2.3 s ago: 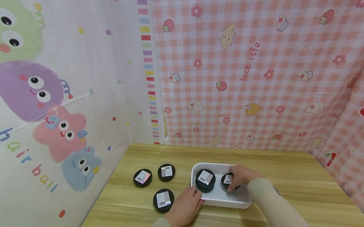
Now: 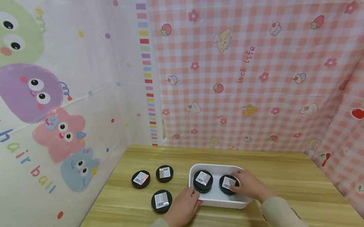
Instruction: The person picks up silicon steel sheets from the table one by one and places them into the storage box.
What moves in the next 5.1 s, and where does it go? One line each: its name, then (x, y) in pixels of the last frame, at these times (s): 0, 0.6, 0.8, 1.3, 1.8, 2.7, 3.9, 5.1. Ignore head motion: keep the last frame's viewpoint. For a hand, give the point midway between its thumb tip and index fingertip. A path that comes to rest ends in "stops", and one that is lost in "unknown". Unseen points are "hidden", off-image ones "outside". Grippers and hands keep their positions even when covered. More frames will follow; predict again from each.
left hand: (198, 196) (198, 196) (198, 196) (198, 196) (198, 196) (198, 196) (198, 193) (184, 192)
right hand: (227, 180) (235, 186) (237, 188) (236, 192) (232, 202) (235, 203) stops

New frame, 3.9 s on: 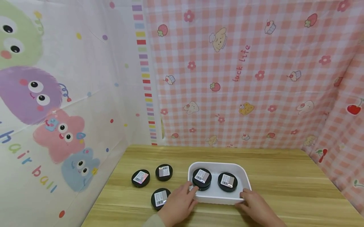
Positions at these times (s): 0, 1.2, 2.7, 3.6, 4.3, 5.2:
black round silicon steel sheet with label: (161, 199) (161, 199) (163, 198) (163, 198) (163, 198) (169, 192)
left hand: (196, 190) (183, 190) (168, 191) (166, 194) (166, 194) (171, 187)

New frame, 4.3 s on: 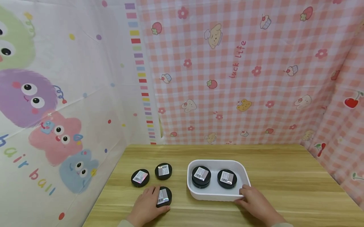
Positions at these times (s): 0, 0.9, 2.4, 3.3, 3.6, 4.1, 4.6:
black round silicon steel sheet with label: (163, 197) (168, 191) (179, 179) (186, 176) (189, 174) (194, 172) (198, 170)
left hand: (165, 192) (170, 185) (180, 174) (188, 172) (190, 170) (195, 168) (198, 166)

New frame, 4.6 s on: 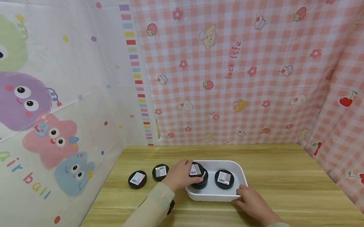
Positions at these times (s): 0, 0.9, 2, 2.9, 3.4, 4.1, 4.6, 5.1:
left hand: (195, 167) (197, 166) (199, 169) (200, 167) (199, 165) (185, 165) (175, 167) (168, 170)

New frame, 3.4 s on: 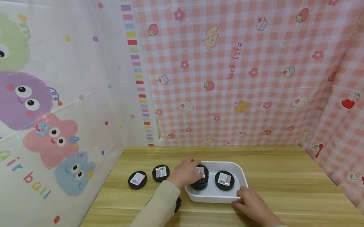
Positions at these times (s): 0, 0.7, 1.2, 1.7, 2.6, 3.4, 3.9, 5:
left hand: (200, 166) (185, 166) (175, 168) (168, 170) (163, 173) (165, 170) stops

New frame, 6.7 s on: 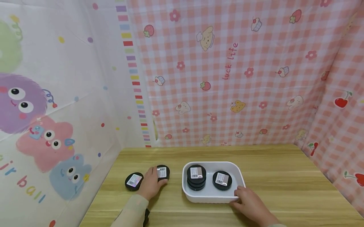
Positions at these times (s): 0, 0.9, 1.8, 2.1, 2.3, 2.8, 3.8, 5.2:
black round silicon steel sheet with label: (162, 173) (169, 166) (179, 161) (183, 162) (186, 163) (191, 163) (199, 165) (209, 168)
left hand: (162, 170) (168, 163) (179, 159) (184, 160) (187, 161) (191, 160) (198, 162) (208, 166)

